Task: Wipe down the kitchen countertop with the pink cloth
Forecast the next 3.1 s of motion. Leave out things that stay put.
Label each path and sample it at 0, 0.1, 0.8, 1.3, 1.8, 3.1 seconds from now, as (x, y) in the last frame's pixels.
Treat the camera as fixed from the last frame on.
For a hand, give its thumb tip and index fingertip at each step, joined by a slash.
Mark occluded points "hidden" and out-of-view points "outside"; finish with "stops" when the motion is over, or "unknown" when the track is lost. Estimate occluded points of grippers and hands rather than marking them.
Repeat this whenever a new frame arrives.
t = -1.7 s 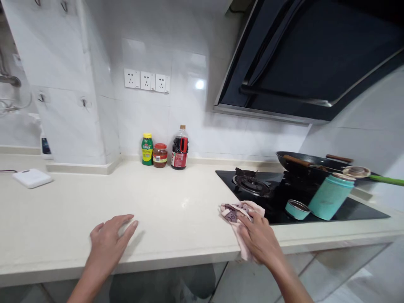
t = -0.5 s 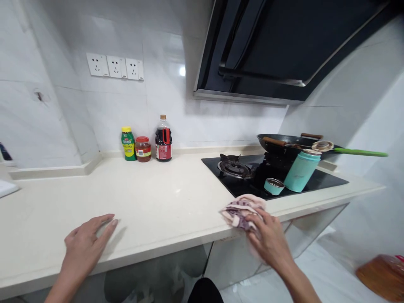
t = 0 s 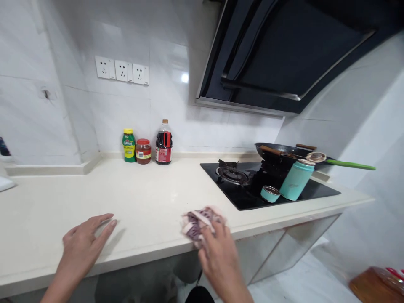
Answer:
pink cloth with purple band: (201, 225) (174, 230) (155, 227) (178, 233) (194, 237) (161, 239)
left hand: (114, 222)/(114, 219) (114, 222)/(114, 220) (108, 222)/(111, 217) (204, 243)/(191, 211) (204, 261)/(204, 233) (177, 245)/(172, 223)
right hand: (206, 245)/(200, 227) (177, 258)/(171, 237) (177, 222)/(171, 211) (207, 216)/(204, 210) (213, 216)/(209, 212) (211, 221)/(207, 214)

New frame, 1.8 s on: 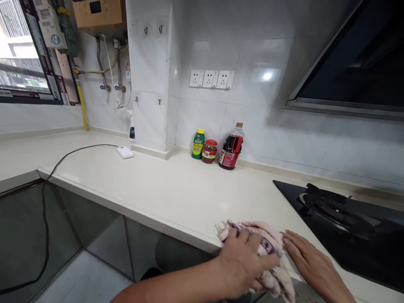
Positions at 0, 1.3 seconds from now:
pink cloth with purple band: (258, 252) (220, 233)
left hand: (267, 286)/(273, 256) (237, 248)/(233, 224)

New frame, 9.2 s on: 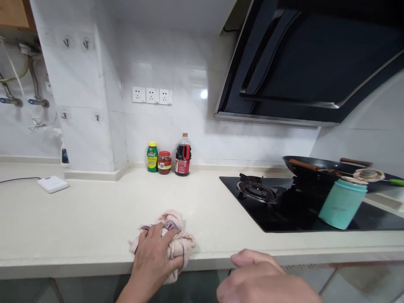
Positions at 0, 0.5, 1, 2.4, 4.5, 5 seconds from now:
small teal thermos cup: hidden hidden (290, 268) (259, 286) (314, 213) (312, 214)

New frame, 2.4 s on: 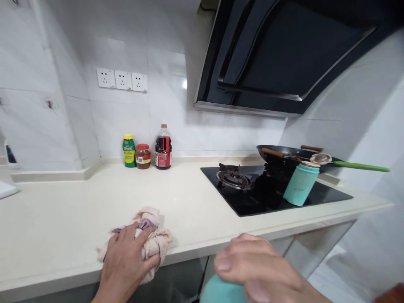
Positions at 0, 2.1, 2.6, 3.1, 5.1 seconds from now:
pink cloth with purple band: (140, 240) (141, 237) (140, 238) (204, 229) (225, 241)
small teal thermos cup: (223, 291) (279, 196) stops
left hand: (150, 250)/(152, 230) (148, 248)/(148, 230) (150, 248)/(150, 230) (224, 251)/(218, 225) unknown
right hand: (241, 299)/(225, 275) (273, 196)/(284, 197) (271, 197)/(280, 198) (274, 211)/(279, 207) (233, 248)/(229, 234)

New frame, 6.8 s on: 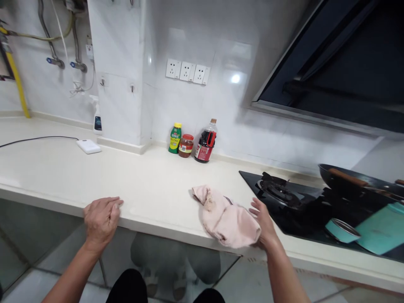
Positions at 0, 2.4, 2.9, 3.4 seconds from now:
pink cloth with purple band: (226, 219) (265, 228) (239, 193) (161, 178)
right hand: (249, 204)/(248, 195) (264, 227)/(261, 218) (235, 192)/(233, 189) (152, 177)/(157, 168)

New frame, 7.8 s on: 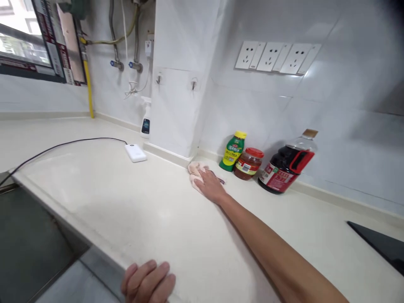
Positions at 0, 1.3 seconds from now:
pink cloth with purple band: (202, 178) (251, 216)
left hand: (162, 302)/(173, 282) (154, 300)/outside
right hand: (196, 181)/(199, 170) (239, 217)/(234, 212)

